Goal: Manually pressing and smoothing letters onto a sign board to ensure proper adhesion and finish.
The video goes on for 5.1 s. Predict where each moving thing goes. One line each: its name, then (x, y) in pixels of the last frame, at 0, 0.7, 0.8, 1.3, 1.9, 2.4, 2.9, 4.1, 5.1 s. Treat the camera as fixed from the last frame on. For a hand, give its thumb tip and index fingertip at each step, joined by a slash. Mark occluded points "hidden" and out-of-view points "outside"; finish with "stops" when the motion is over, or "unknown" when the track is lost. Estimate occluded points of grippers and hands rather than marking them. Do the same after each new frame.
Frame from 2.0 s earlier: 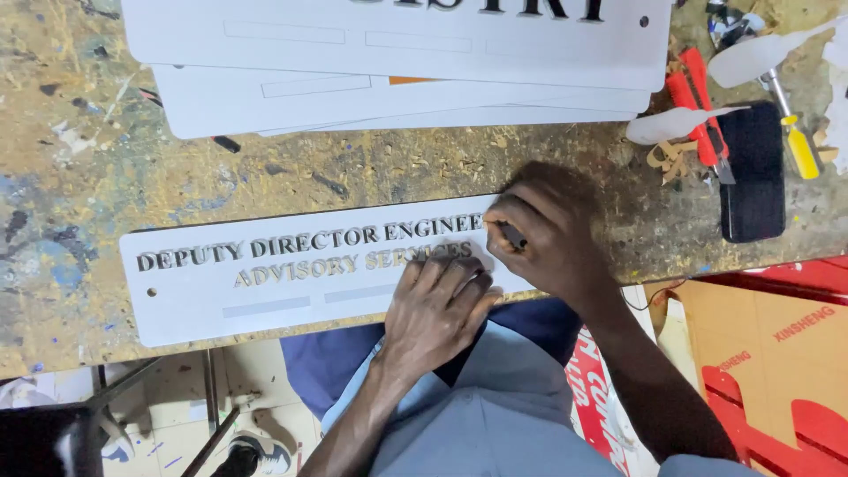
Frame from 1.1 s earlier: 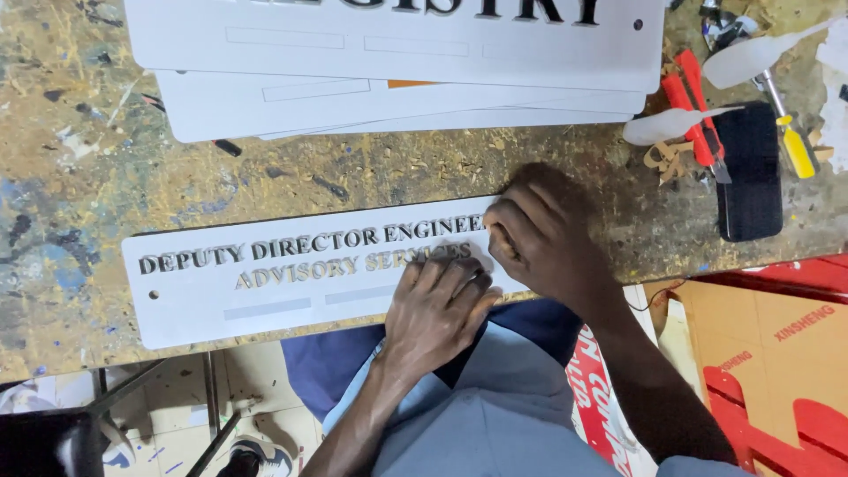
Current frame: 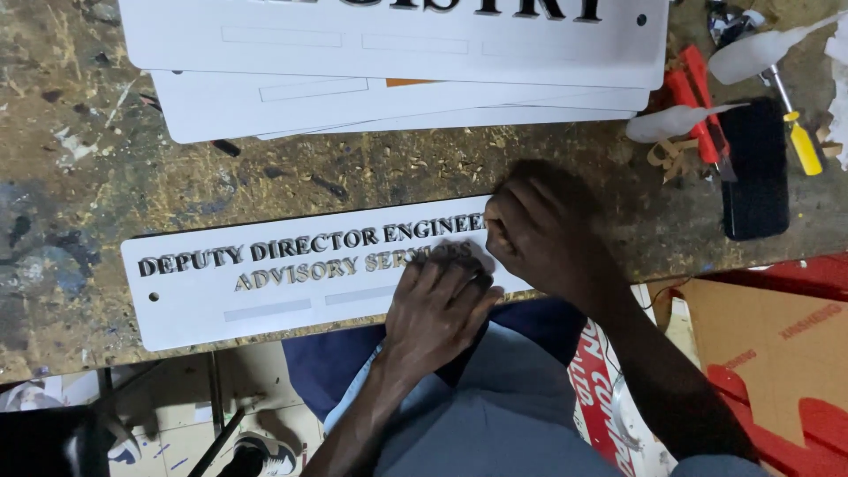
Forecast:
right hand: (488, 220)/(497, 221) (506, 224)/(512, 224) (506, 223)/(515, 227) (498, 214)/(495, 214) (492, 213)/(498, 211) (508, 216)/(510, 214) (486, 168)/(486, 167) (506, 197)/(501, 194) (510, 217)/(506, 217)

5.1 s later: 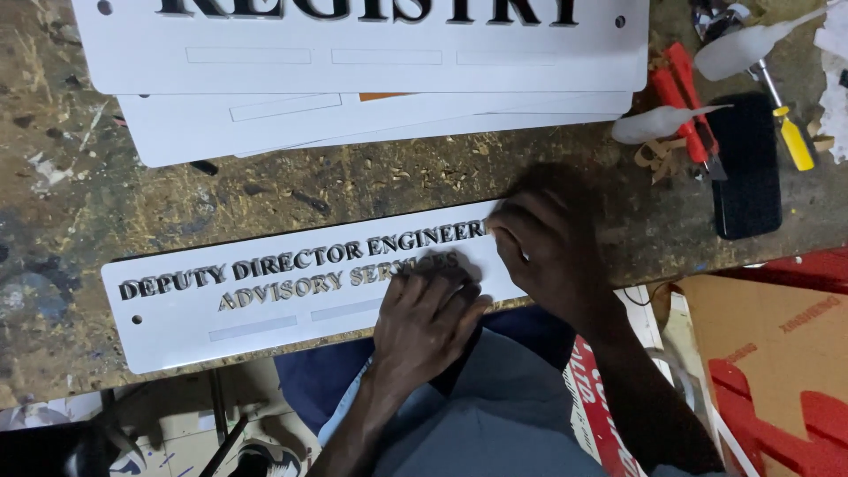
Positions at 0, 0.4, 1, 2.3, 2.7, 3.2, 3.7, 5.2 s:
left hand: (479, 307)/(481, 284) (482, 306)/(478, 287) (488, 310)/(480, 286) (499, 308)/(481, 285) (492, 282)/(475, 243) (487, 275)/(474, 244) stops
right hand: (493, 227)/(489, 227) (493, 228)/(488, 226) (495, 229)/(488, 225) (500, 233)/(498, 237) (497, 231)/(491, 230) (495, 226)/(490, 226) (498, 228)/(493, 234) (488, 178)/(481, 185)

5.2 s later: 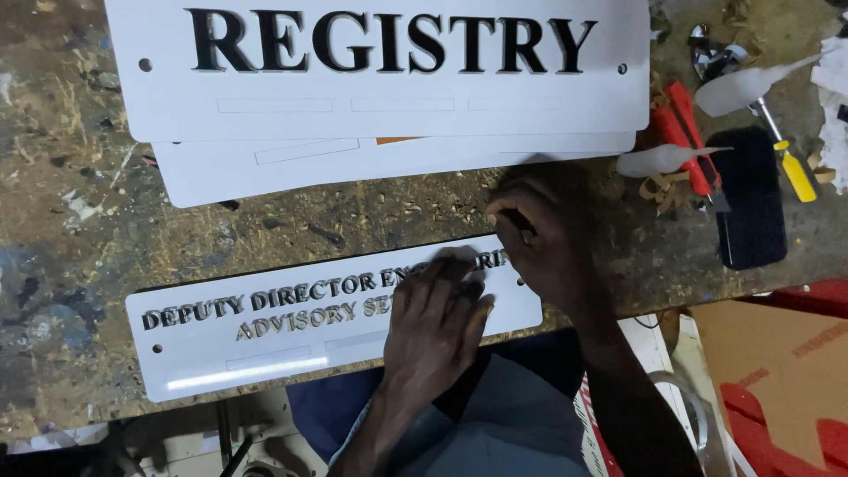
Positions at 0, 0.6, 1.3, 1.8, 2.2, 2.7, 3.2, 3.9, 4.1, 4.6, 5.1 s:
right hand: (495, 214)/(489, 220) (516, 255)/(512, 255) (522, 267)/(504, 254) (514, 262)/(509, 252) (510, 264)/(508, 260) (526, 263)/(518, 262) (520, 235)/(511, 232) (508, 230)/(505, 224) (512, 250)/(511, 249) (506, 248)/(509, 240) (513, 250)/(507, 235)

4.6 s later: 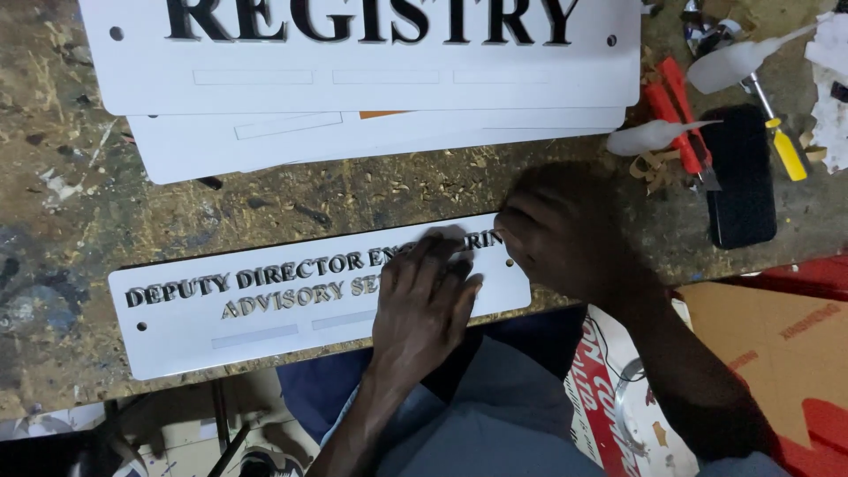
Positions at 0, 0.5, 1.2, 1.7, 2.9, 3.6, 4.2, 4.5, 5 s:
right hand: (495, 226)/(498, 219) (501, 228)/(496, 214) (497, 217)/(500, 218) (503, 211)/(507, 217) (488, 180)/(477, 175) (507, 204)/(501, 195) (522, 248)/(522, 244) stops

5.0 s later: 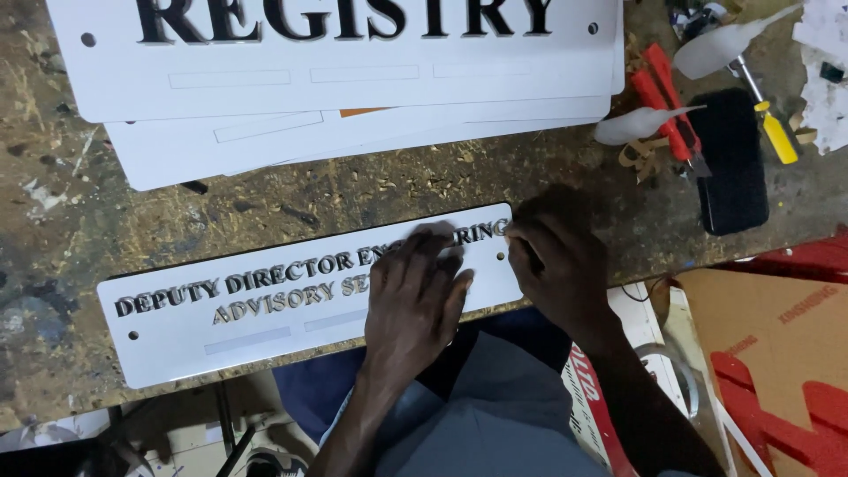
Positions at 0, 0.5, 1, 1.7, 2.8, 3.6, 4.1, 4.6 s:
right hand: (510, 240)/(509, 233) (510, 237)/(506, 232) (502, 244)/(502, 238) (501, 239)/(501, 234) (501, 232)/(493, 226) (506, 237)/(493, 231) (508, 231)/(503, 224) (495, 239)/(496, 232)

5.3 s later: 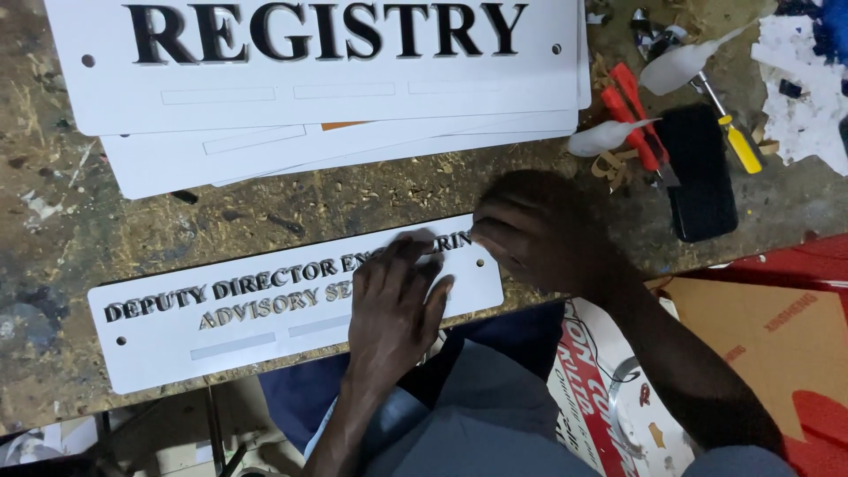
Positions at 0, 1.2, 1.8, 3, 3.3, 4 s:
left hand: (455, 282)/(443, 262) (454, 280)/(442, 261) (450, 283)/(438, 263) (445, 285)/(437, 271) (444, 287)/(437, 275) (303, 329)/(284, 314)
right hand: (473, 243)/(479, 234) (483, 200)/(479, 198) (440, 189)/(438, 186) (426, 225)/(404, 227) (419, 219)/(389, 203) (432, 286)/(424, 286)

